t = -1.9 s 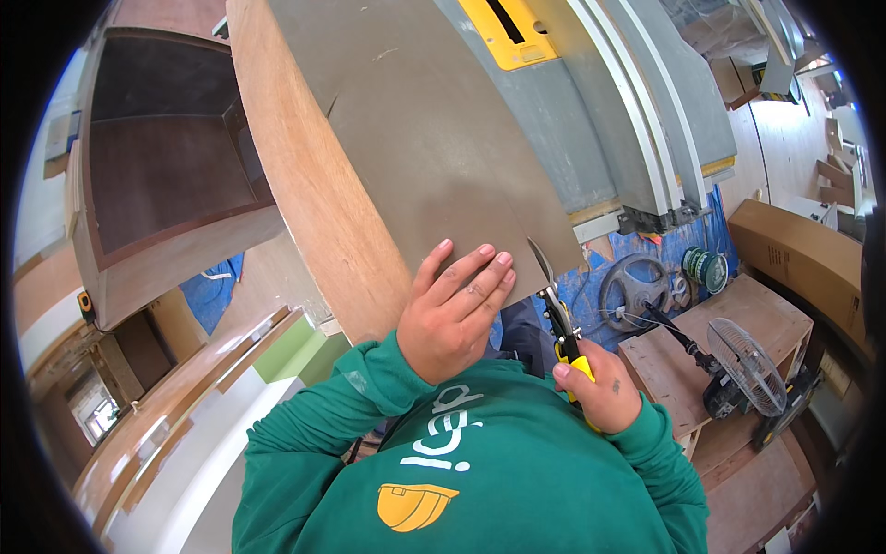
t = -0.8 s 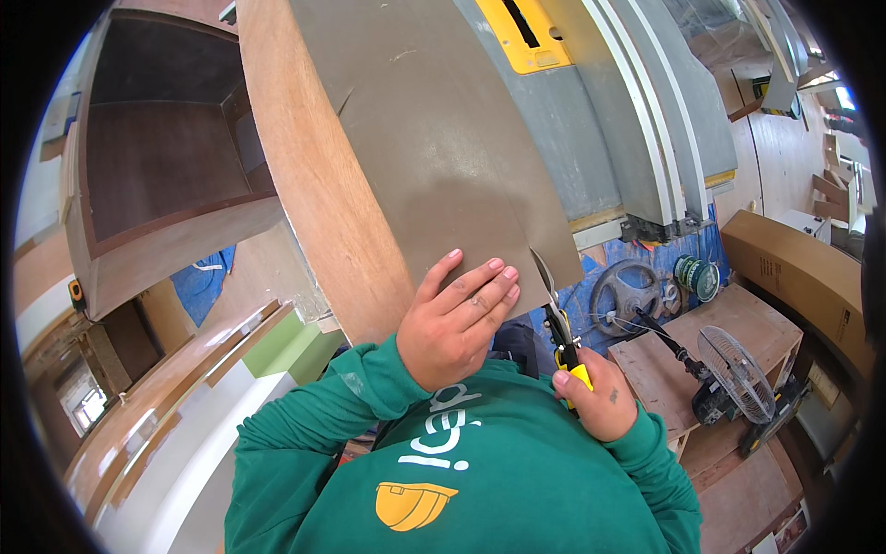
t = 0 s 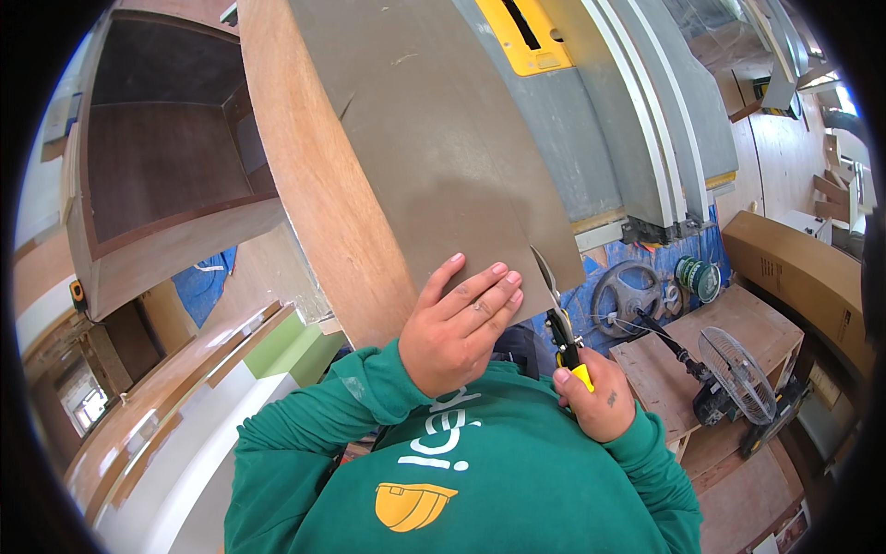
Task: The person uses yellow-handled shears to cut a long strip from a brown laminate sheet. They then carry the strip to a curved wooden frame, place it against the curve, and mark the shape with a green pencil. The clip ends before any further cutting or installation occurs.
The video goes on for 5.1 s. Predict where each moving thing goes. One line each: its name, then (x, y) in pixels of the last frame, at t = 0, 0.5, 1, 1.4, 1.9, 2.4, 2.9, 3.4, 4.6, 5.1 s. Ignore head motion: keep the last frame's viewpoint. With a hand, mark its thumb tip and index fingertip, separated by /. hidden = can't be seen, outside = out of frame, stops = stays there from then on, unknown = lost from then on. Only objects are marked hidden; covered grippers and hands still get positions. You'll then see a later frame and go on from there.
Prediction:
brown laminate sheet: (442, 147) (443, 151) (444, 151) (446, 154) (446, 157) (447, 160) (447, 161) hidden (449, 170) (449, 174)
left hand: (484, 326)/(516, 294) (489, 333)/(518, 301) (487, 335)/(518, 303) (488, 335)/(522, 309) (491, 340)/(522, 314) (493, 349)/(525, 319) (496, 349)/(527, 320) unknown
right hand: (554, 375)/(561, 376) (554, 377)/(564, 376) (555, 377)/(563, 378) (553, 375)/(563, 373) (554, 374)/(565, 372) (554, 373)/(561, 367) (551, 371)/(561, 367) (551, 371)/(559, 365) (549, 367)/(555, 356) (549, 368)/(555, 350)

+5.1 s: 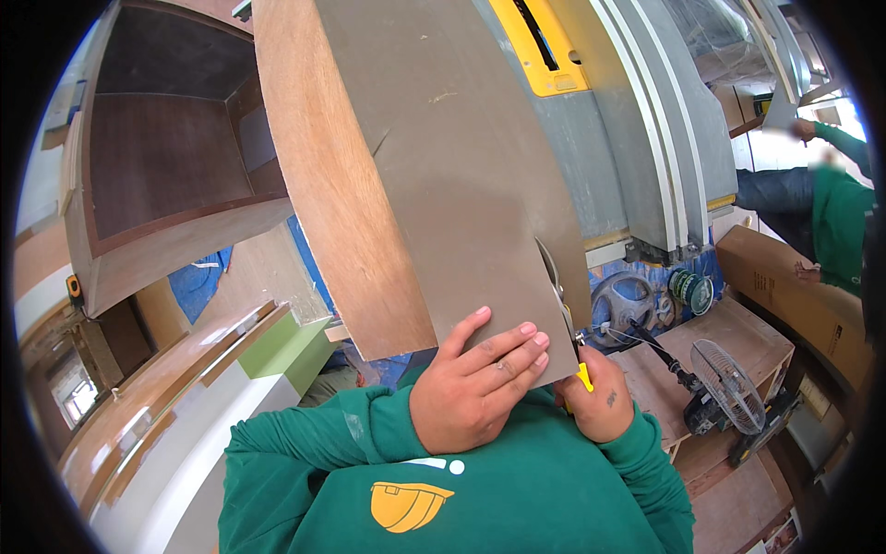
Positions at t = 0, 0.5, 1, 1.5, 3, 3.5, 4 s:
yellow-handled shears: (574, 334) (576, 331) (574, 326) (572, 323) (564, 317) (566, 332) (566, 335)
brown laminate sheet: (465, 190) (465, 192) (465, 192) (466, 196) (465, 213) stops
left hand: (509, 384)/(541, 358) (514, 386)/(542, 362) (514, 386)/(540, 366) (514, 393)/(541, 371) (446, 311)/(487, 280) (444, 319)/(482, 285) (442, 318)/(483, 285)

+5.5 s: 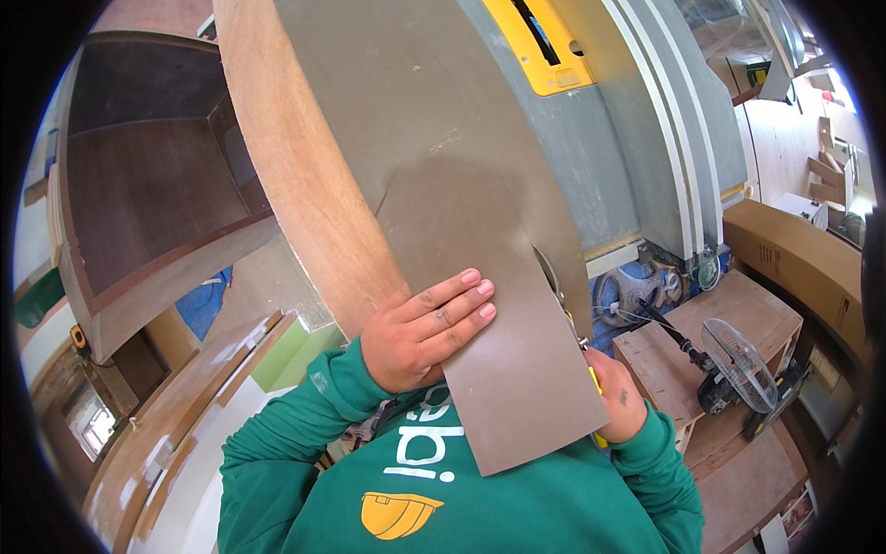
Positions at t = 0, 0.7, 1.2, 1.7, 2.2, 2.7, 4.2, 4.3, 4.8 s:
yellow-handled shears: (579, 334) (577, 329) (576, 328) (576, 326) (573, 321) (571, 321) (563, 308) stops
left hand: (449, 339)/(489, 305) (459, 348)/(486, 310) (460, 350)/(485, 313) (460, 356)/(485, 315) (443, 347)/(488, 319) (450, 351)/(488, 320) (456, 364)/(485, 333) (453, 361)/(485, 334) (458, 377)/(480, 343)
right hand: (564, 381)/(566, 365) (566, 378)/(570, 363) (564, 378)/(568, 363) (563, 375)/(568, 362) (563, 372)/(562, 348) (558, 372)/(560, 353) (547, 352)/(550, 338) stops

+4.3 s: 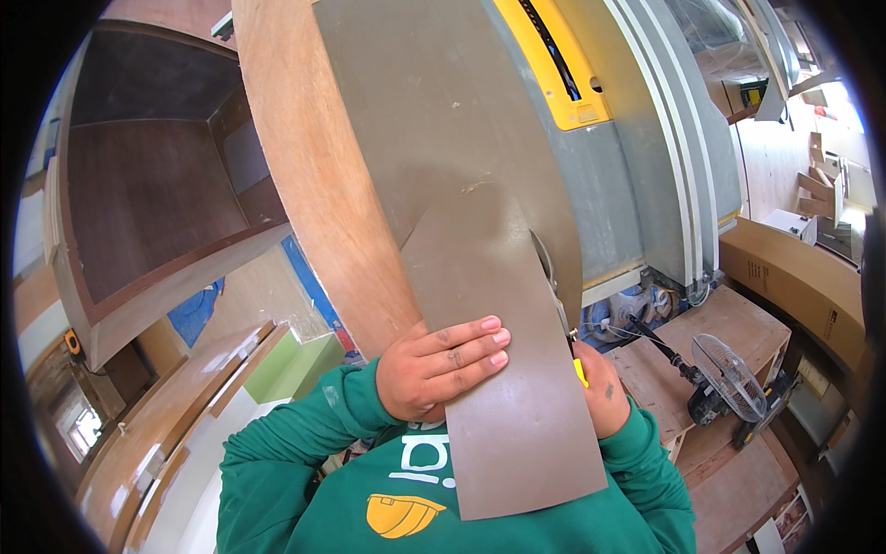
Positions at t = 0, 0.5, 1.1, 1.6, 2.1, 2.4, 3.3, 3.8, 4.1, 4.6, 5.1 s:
yellow-handled shears: (569, 328) (571, 323) (570, 318) (573, 307) (572, 295) (583, 268) (605, 225) (652, 235) (682, 252) (677, 253) (674, 255)
brown laminate sheet: (480, 266) (478, 269) (476, 267) (475, 257) (475, 249) (481, 218) (405, 64) outside hidden hidden hidden
left hand: (469, 380)/(503, 354) (475, 394)/(499, 362) (477, 396)/(498, 365) (477, 394)/(499, 360) (467, 381)/(499, 359) (464, 361)/(496, 329) (262, 23)/outside unknown
right hand: (554, 369)/(556, 356) (558, 372)/(558, 354) (548, 360)/(551, 347) (549, 349)/(554, 341) (550, 336)/(553, 328) (563, 313)/(566, 307) (574, 293)/(584, 270) (622, 334)/(616, 285) (652, 349)/(633, 297) (650, 347)/(637, 297) (647, 355)/(629, 300)

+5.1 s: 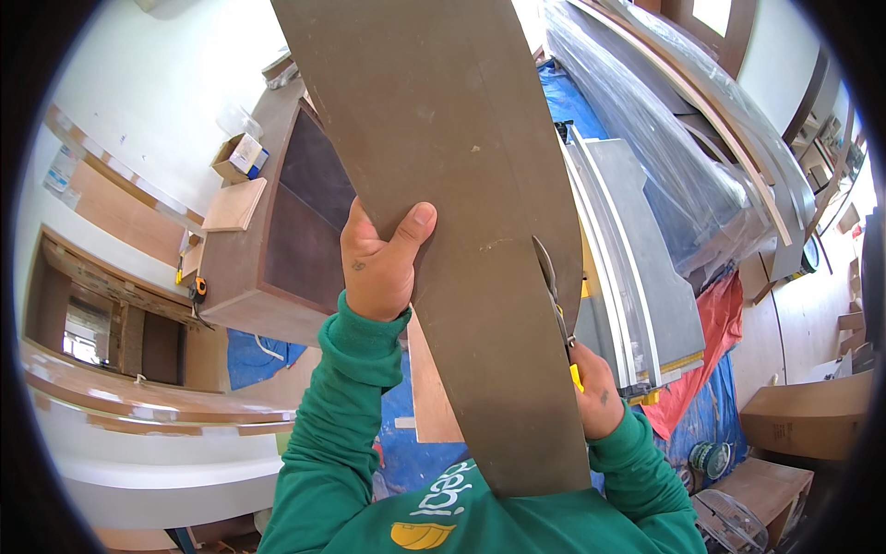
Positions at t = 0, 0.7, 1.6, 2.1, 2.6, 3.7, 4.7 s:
yellow-handled shears: (565, 332) (568, 326) (573, 316) (572, 313) (574, 308) (570, 293) (565, 275)
brown laminate sheet: (482, 245) (483, 242) (487, 235) (488, 236) (491, 235) (485, 222) (481, 216)
left hand: (424, 207)/(410, 174) (426, 205)/(412, 171) (429, 200)/(416, 162) (431, 203)/(417, 162) (429, 197)/(418, 161) (426, 189)/(415, 150) (424, 190)/(413, 152)
right hand: (549, 373)/(550, 358) (554, 372)/(552, 349) (557, 365)/(556, 342) (554, 360)/(555, 342) (556, 356)/(553, 335) (547, 339)/(551, 322) (541, 319)/(545, 299)

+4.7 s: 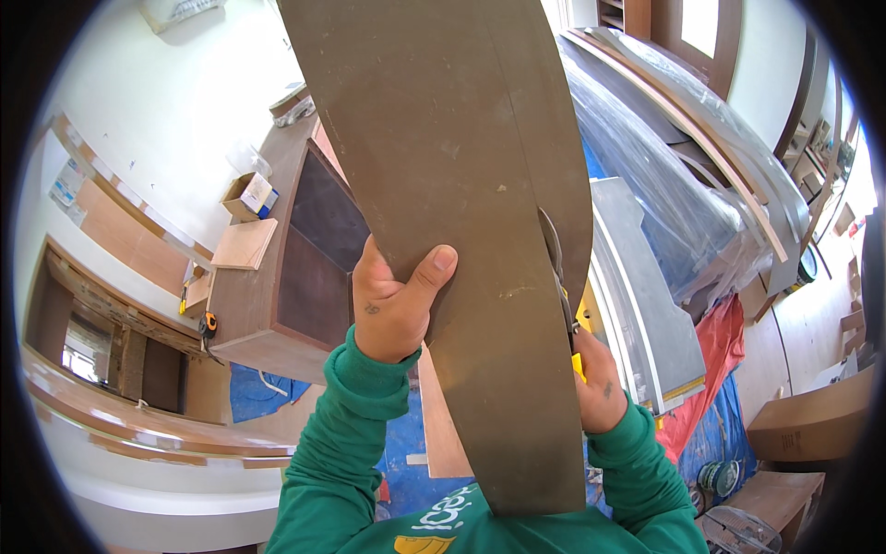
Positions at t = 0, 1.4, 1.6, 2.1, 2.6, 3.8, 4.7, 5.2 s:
yellow-handled shears: (570, 319) (580, 303) (581, 303) (586, 294) (580, 289) (581, 276) (577, 265) (576, 266)
brown laminate sheet: (496, 271) hidden (505, 271) (510, 268) (497, 256) hidden (486, 243) (486, 246)
right hand: (549, 360)/(552, 341) (556, 351)/(560, 328) (554, 351)/(562, 334) (557, 342)/(566, 329) (554, 332)/(573, 328) (556, 325)/(568, 319) (551, 312)/(565, 309) (551, 313)/(562, 310)

